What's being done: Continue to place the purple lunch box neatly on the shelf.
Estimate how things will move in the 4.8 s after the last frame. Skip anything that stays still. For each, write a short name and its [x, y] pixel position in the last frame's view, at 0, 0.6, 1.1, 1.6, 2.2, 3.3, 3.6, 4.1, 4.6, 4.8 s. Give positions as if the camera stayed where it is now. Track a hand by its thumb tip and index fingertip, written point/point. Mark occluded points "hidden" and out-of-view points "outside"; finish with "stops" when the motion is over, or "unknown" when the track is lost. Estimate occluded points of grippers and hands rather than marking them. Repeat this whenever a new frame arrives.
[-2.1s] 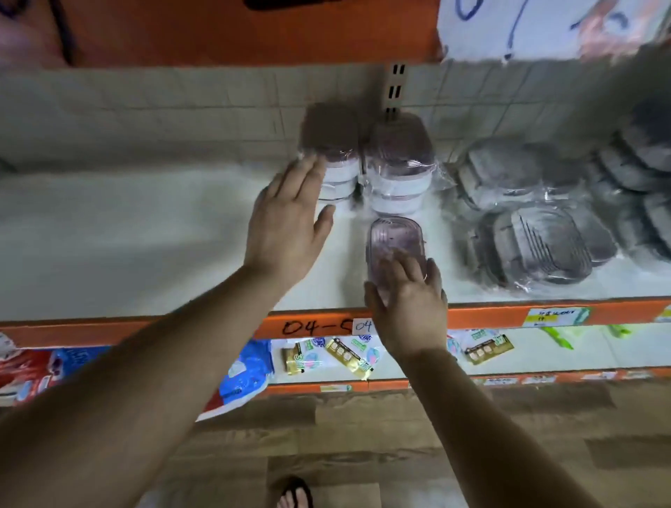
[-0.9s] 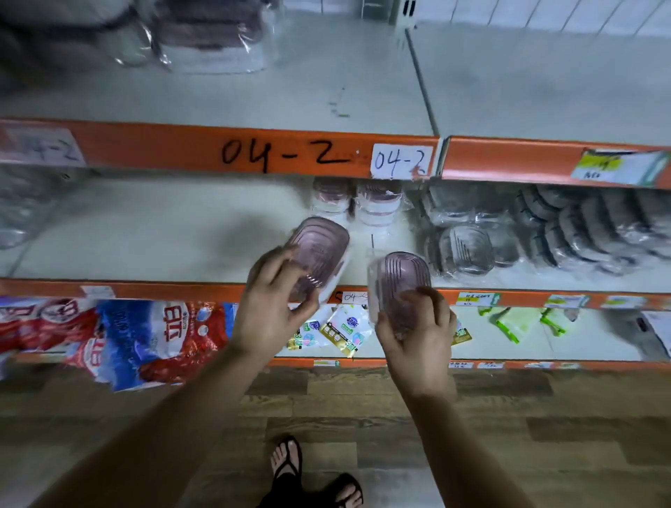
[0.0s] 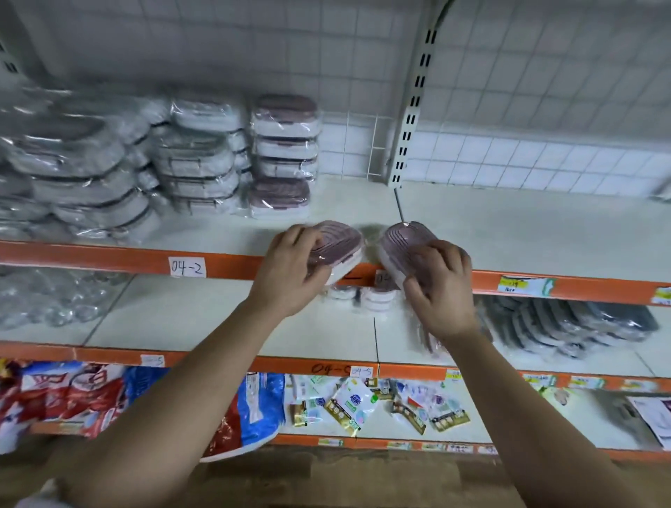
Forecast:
purple-lidded lunch box: [333, 249] [322, 231] [297, 168] [285, 178] [276, 190] stops
purple-lidded lunch box: [409, 252] [398, 229] [387, 219] [384, 219] [367, 191] [274, 160] stops
left hand: [327, 263]/[317, 245] [333, 251]/[312, 228] [310, 187]/[285, 155] [288, 192]/[283, 177] [277, 222]/[273, 232] [291, 230]/[286, 234] [350, 283]/[343, 286] [359, 345]/[355, 336] [354, 317]/[350, 294] [353, 298]/[348, 274]
right hand: [413, 273]/[413, 256] [411, 226]/[410, 233] [394, 221]/[399, 224] [386, 226]/[392, 219] [364, 205]/[380, 201] [363, 211]/[368, 196] [426, 271]/[427, 260] [402, 347]/[403, 333] [377, 310]/[386, 287] [371, 296]/[381, 278]

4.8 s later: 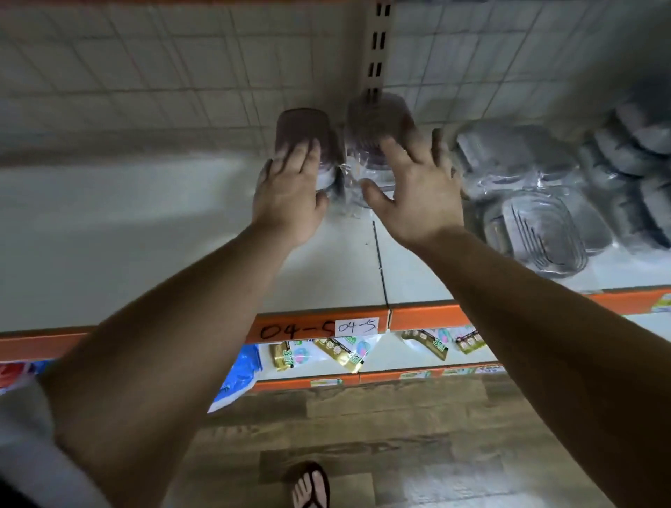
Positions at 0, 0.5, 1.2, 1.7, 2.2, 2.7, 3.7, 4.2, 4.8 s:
purple-lidded lunch box: [377, 128] [382, 150] hidden hidden hidden hidden hidden outside outside
left hand: [327, 188]/[312, 136] [321, 181]/[301, 169] [331, 475]/[282, 408] unknown
right hand: [365, 177]/[383, 134] [367, 186]/[394, 168] [558, 468]/[600, 385] unknown

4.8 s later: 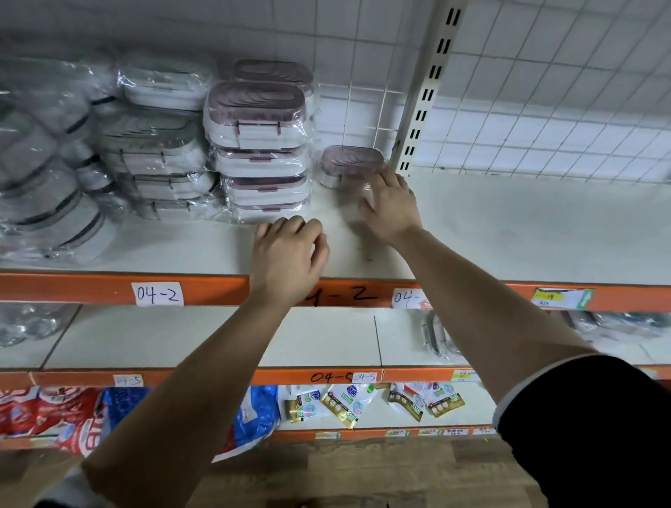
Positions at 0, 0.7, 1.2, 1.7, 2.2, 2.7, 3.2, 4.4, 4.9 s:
purple-lidded lunch box: [355, 299] [355, 299] [355, 299] [355, 299] [352, 297] [367, 343] [425, 421] [383, 185] [367, 149]
purple-lidded lunch box: [384, 291] [384, 291] [384, 291] [384, 291] [382, 296] [413, 340] [488, 400] [439, 237] [440, 233]
left hand: [316, 237]/[310, 243] [401, 347]/[394, 340] [362, 379]/[355, 362] [350, 322]/[345, 294] [349, 306]/[339, 294] [356, 356]/[345, 334] [398, 433]/[381, 392] [394, 207]/[364, 153] [368, 157]/[370, 133]
right hand: [363, 199]/[368, 176] [473, 318]/[466, 309] [413, 368]/[411, 352] [373, 318]/[382, 290] [375, 309]/[387, 297] [403, 354]/[417, 340] [473, 426]/[483, 401] [447, 238]/[454, 236] [441, 238]/[448, 230]

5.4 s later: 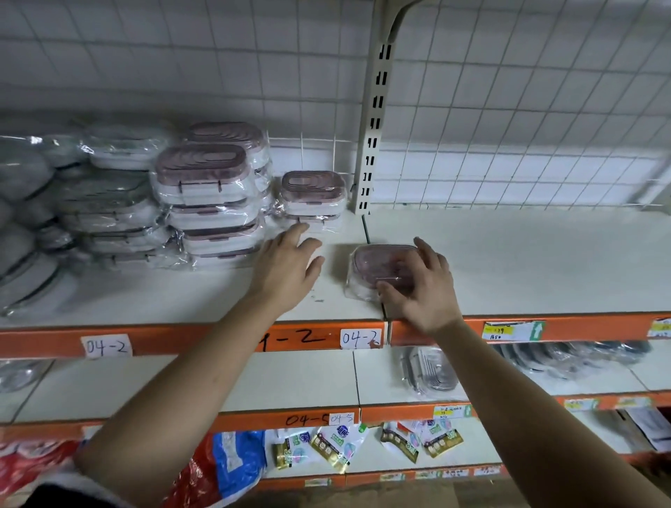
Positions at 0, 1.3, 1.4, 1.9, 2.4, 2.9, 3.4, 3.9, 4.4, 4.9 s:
purple-lidded lunch box: [382, 271] [305, 171] [314, 180] stops
purple-lidded lunch box: [357, 331] [357, 331] [357, 331] [357, 331] [357, 331] [357, 331] [355, 333] [366, 384] [406, 435] [337, 310]
gray-lidded lunch box: [431, 369] [431, 369] [431, 369] [431, 369] [431, 369] [431, 369] [432, 366] [447, 405] [504, 433] [443, 312]
left hand: [317, 257]/[314, 242] [286, 285]/[281, 284] [291, 285]/[284, 286] [309, 335]/[306, 322] [359, 424]/[352, 411] [368, 366]/[364, 340] [365, 349]/[352, 337] [369, 402]/[358, 385] [402, 469]/[390, 425] [328, 332]/[327, 294]
right hand: [385, 283]/[395, 263] [321, 179]/[331, 157] [339, 196]/[348, 175] [429, 322]/[429, 307] [428, 415]/[426, 404] [425, 390]/[434, 366] [422, 379]/[433, 370] [436, 421]/[449, 407] [490, 453]/[508, 423] [444, 323]/[451, 303]

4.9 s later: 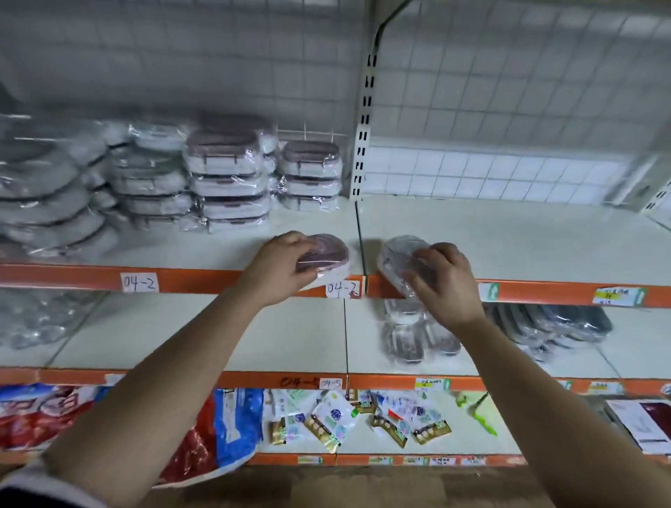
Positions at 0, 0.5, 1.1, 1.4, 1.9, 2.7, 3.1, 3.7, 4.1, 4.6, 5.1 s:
purple-lidded lunch box: [322, 258] [316, 243] [327, 153] [320, 141] [314, 141] stops
gray-lidded lunch box: [406, 262] [382, 239] [380, 235] [380, 235] [381, 234] [368, 208] [370, 201] [387, 206] stops
left hand: [313, 273]/[315, 249] [324, 265]/[307, 243] [336, 173]/[314, 138] [330, 149]/[315, 127] [340, 193]/[337, 185] [338, 251]/[329, 256] [340, 251]/[331, 255] [361, 253]/[349, 257] [442, 323]/[428, 326] [436, 361]/[423, 359] [425, 356]/[408, 340]
right hand: [410, 275]/[417, 261] [390, 246]/[394, 243] [382, 233]/[392, 237] [383, 232]/[392, 238] [381, 237]/[390, 235] [376, 214]/[379, 209] [373, 206]/[376, 202] [453, 242]/[454, 232] [520, 306]/[520, 301] [480, 356]/[477, 347] [436, 352]/[442, 337]

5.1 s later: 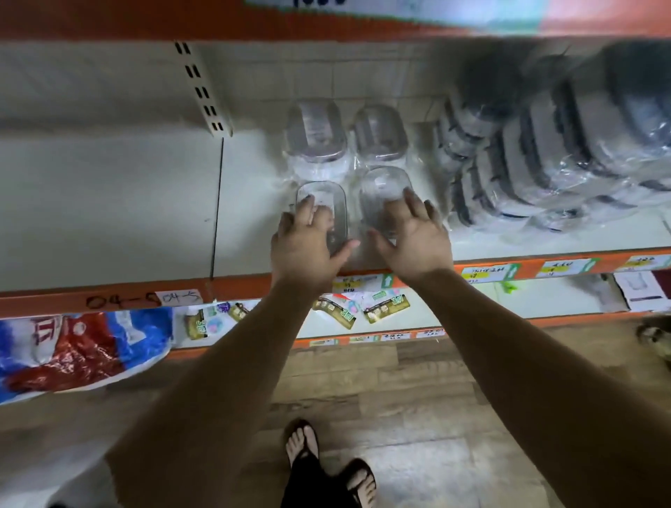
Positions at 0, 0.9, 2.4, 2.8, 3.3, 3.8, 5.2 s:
gray-lidded lunch box: [321, 209] [317, 283] hidden outside outside outside outside
gray-lidded lunch box: [384, 196] [485, 285] hidden hidden hidden hidden hidden
left hand: [351, 239]/[325, 213] [342, 367]/[310, 311] unknown
right hand: [372, 230]/[389, 202] [461, 322]/[491, 284] unknown

